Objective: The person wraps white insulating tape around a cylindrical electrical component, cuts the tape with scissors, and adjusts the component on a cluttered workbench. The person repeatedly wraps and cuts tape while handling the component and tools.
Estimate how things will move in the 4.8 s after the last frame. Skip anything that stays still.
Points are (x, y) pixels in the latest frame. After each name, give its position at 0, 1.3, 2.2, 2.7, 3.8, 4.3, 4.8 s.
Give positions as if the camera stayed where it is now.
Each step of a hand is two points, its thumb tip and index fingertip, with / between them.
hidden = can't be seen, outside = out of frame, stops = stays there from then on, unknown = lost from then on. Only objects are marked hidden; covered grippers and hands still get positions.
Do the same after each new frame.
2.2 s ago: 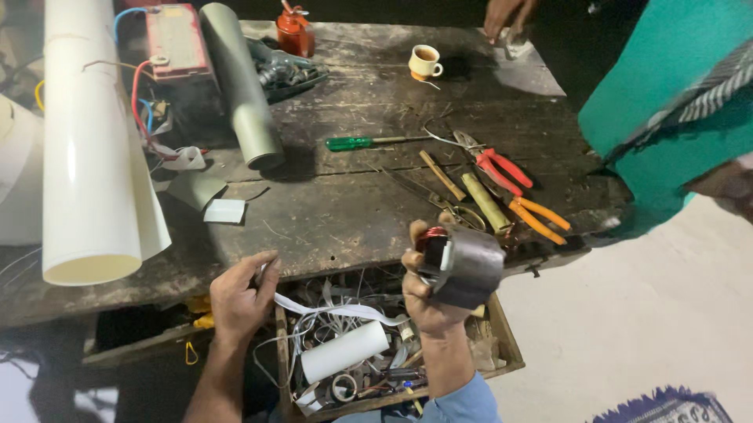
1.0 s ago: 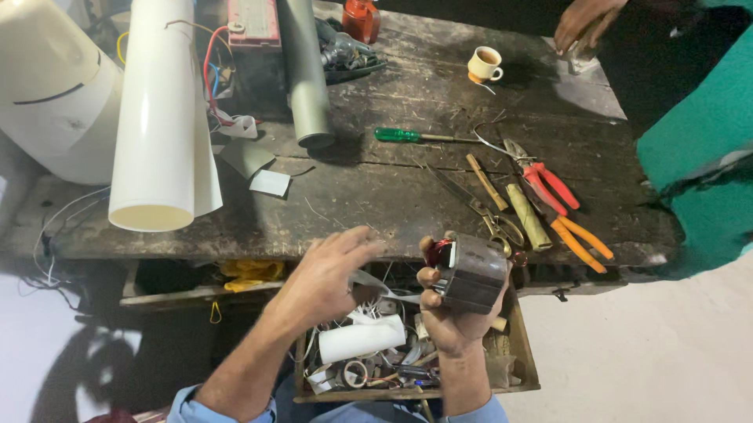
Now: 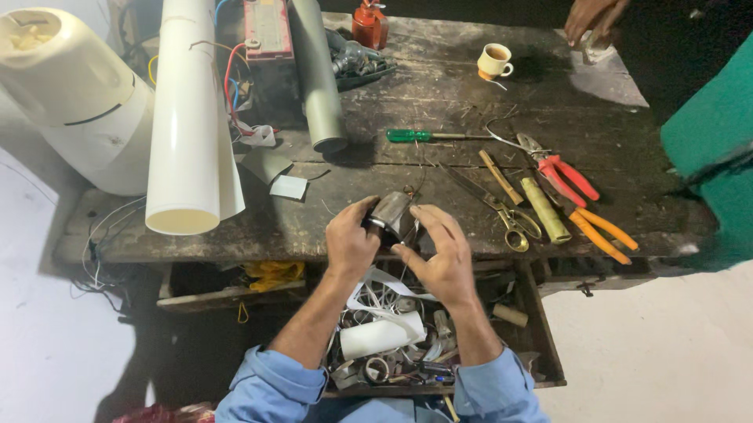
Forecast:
left hand: (375, 220)/(376, 195) (370, 243)/(372, 231) (368, 247)/(381, 225) (372, 244)/(375, 225) (377, 239)/(361, 194) (378, 240)/(362, 196) (382, 268)/(368, 214)
right hand: (395, 249)/(414, 209) (391, 244)/(389, 233) (393, 255)/(396, 235) (389, 239)/(389, 222) (390, 247)/(395, 224) (391, 247)/(391, 226) (432, 255)/(452, 231)

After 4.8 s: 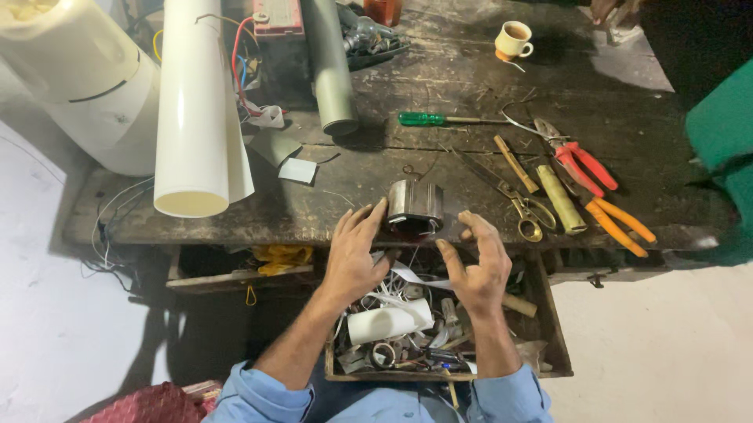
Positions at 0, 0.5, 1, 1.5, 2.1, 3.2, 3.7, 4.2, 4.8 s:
metal motor stator with copper windings: (415, 208) (413, 207) (414, 206) (416, 206) (417, 212) (417, 212) (417, 212) (417, 212) (428, 195)
white insulating tape strip: (418, 278) (418, 278) (418, 278) (418, 278) (403, 271) (418, 295) (416, 294) (456, 277) (444, 288)
left hand: (392, 253)/(379, 198) (399, 251)/(372, 208) (401, 229)/(383, 190) (402, 228)/(387, 192) (360, 294)/(366, 277) (425, 354)/(430, 344) (425, 340)/(432, 330) (423, 305)/(415, 269) (442, 219)/(440, 186)
right hand: (444, 242)/(466, 218) (435, 255)/(445, 241) (421, 245)/(423, 233) (422, 244)/(424, 233) (488, 313)/(494, 300) (430, 334)/(426, 318) (435, 322)/(428, 315) (457, 298)/(455, 290) (451, 299)/(450, 298)

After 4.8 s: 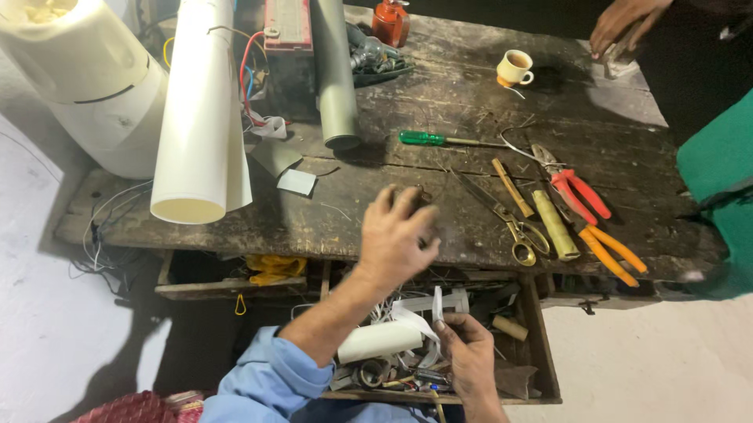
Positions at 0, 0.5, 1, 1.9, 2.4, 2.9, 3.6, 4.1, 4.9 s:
metal motor stator with copper windings: (421, 217) (358, 188) (398, 213) (420, 224) (416, 221) (404, 218) stops
white insulating tape strip: (433, 311) (436, 313) (455, 311) (460, 279) (437, 252) (428, 254) (430, 283) (431, 243) (425, 233)
left hand: (434, 242)/(433, 210) (378, 211)/(345, 169) (407, 215)/(383, 184) (409, 255)/(409, 235) (400, 249)/(390, 235) (407, 262)/(413, 251) (409, 281)/(408, 278) (395, 258)/(401, 244) (407, 250)/(415, 240)
right hand: (440, 323)/(438, 321) (444, 326)/(442, 320) (466, 323)/(467, 319) (469, 284)/(468, 277) (447, 254)/(447, 247) (440, 255)/(440, 256) (420, 295)/(415, 274) (435, 244)/(435, 237) (427, 228)/(433, 222)

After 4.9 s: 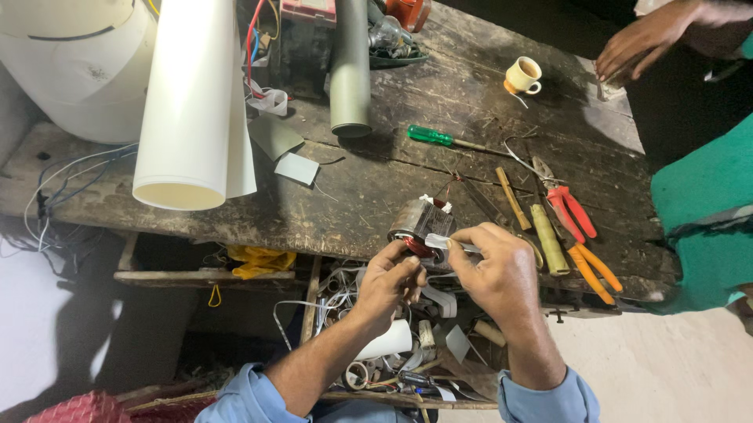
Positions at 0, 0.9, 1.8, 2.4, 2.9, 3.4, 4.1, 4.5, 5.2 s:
white insulating tape strip: (439, 244) (433, 250) (433, 248) (418, 270) (443, 267) (440, 269) (436, 269) (436, 272) (424, 259)
left hand: (416, 259)/(423, 249) (416, 258)/(425, 249) (413, 251)/(420, 255) (383, 387)/(389, 384) (411, 276)/(413, 255) (400, 261)/(399, 252) (406, 260)/(417, 249) (413, 254)/(425, 249) (360, 278)/(367, 276)
right hand: (450, 244)/(456, 238) (443, 260)/(448, 255) (434, 259)/(438, 237) (425, 364)/(395, 331) (458, 274)/(460, 262) (449, 260)/(440, 244) (447, 257)/(441, 242) (438, 258)/(434, 240) (459, 269)/(462, 255)

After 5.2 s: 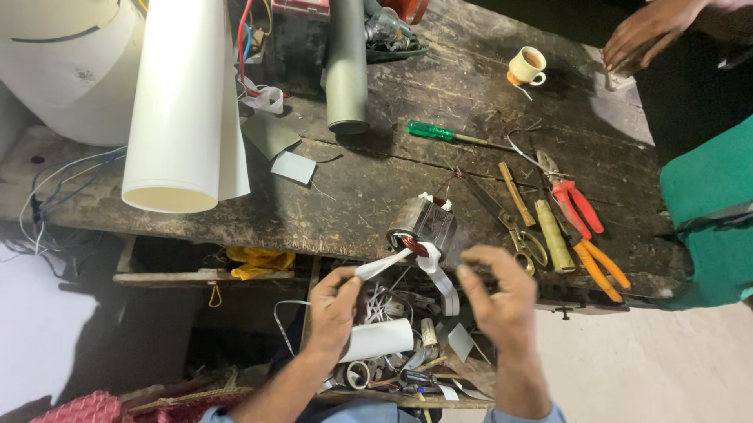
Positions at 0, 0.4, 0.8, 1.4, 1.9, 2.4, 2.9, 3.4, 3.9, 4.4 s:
white insulating tape strip: (424, 258) (392, 258) (397, 258) (421, 261) (417, 264) (418, 258) (420, 247) (440, 275) (433, 303) (420, 306)
left hand: (359, 278)/(366, 275) (333, 286)/(339, 287) (323, 311)/(332, 312) (355, 327)/(364, 326) (383, 288)/(384, 295) (372, 303)/(375, 305) (365, 317)/(370, 322) (403, 319)/(414, 308) (424, 330)/(440, 319) (424, 310)/(422, 299)
right hand: (459, 270)/(462, 254) (403, 289)/(410, 276) (414, 281)/(429, 281) (442, 293)/(437, 289) (458, 224)/(443, 232) (417, 204)/(418, 210) (454, 183)/(453, 196) (471, 261)/(468, 266) (455, 333)/(460, 305) (442, 311)/(441, 300)

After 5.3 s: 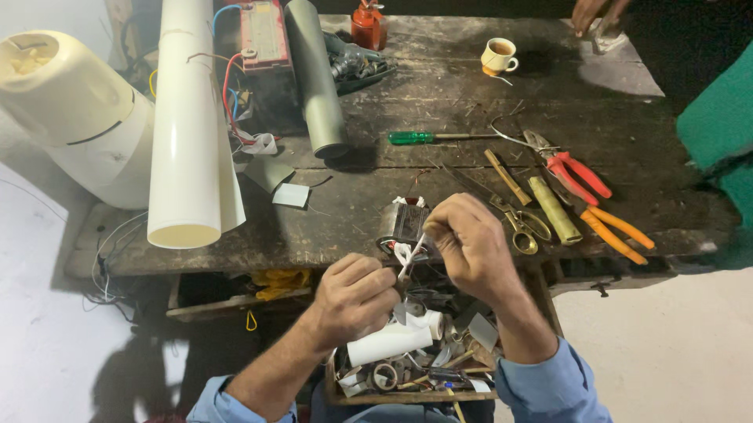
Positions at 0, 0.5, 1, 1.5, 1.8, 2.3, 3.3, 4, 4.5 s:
white insulating tape strip: (406, 261) (404, 257) (398, 247) (398, 252) (411, 252) (425, 255) (398, 255) (425, 245) (406, 244)
left hand: (387, 303)/(388, 298) (401, 327)/(404, 322) (408, 319)/(393, 323) (414, 318)/(405, 313) (407, 335)/(414, 270) (416, 274)/(407, 270) (386, 261)/(393, 256) (345, 276)/(353, 278) (368, 274)/(368, 281)
right hand: (429, 226)/(435, 228) (434, 187)/(424, 198) (407, 176)/(408, 184) (428, 167)/(425, 179) (434, 232)/(434, 234) (415, 288)/(419, 246) (421, 256)/(413, 233) (499, 221)/(486, 235) (442, 171)/(441, 195)

